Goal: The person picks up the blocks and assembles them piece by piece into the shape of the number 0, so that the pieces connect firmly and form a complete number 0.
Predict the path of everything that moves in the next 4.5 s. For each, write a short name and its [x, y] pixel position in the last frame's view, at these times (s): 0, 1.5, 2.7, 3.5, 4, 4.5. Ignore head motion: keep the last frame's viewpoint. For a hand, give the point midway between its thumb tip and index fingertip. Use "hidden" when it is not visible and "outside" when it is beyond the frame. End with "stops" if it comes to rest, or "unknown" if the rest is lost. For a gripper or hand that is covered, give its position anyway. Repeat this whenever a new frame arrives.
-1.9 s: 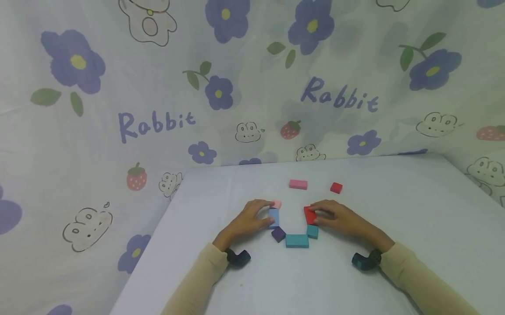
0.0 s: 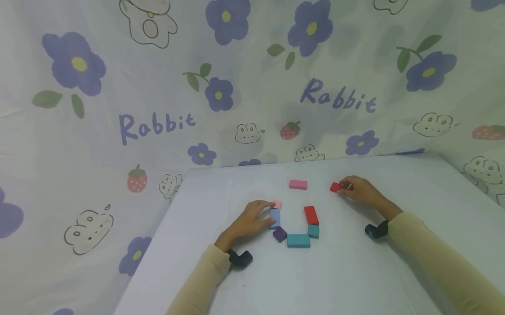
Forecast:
small red square block: [335, 187] [317, 192] [306, 201] stops
right hand: [333, 190] [313, 194] [302, 202] stops

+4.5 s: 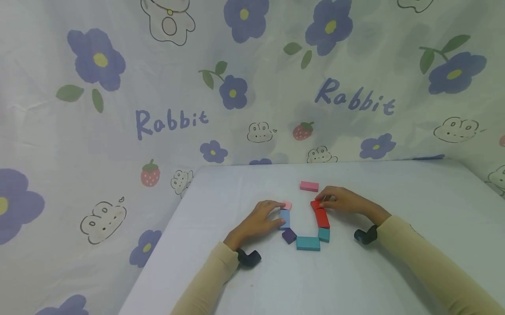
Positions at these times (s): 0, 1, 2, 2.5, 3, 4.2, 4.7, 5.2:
long pink rectangular block: [309, 186] [309, 186] [309, 186] [309, 187] [308, 189] [301, 199] stops
right hand: [311, 205] [311, 205] [304, 182] [299, 186] [297, 190] [289, 200] stops

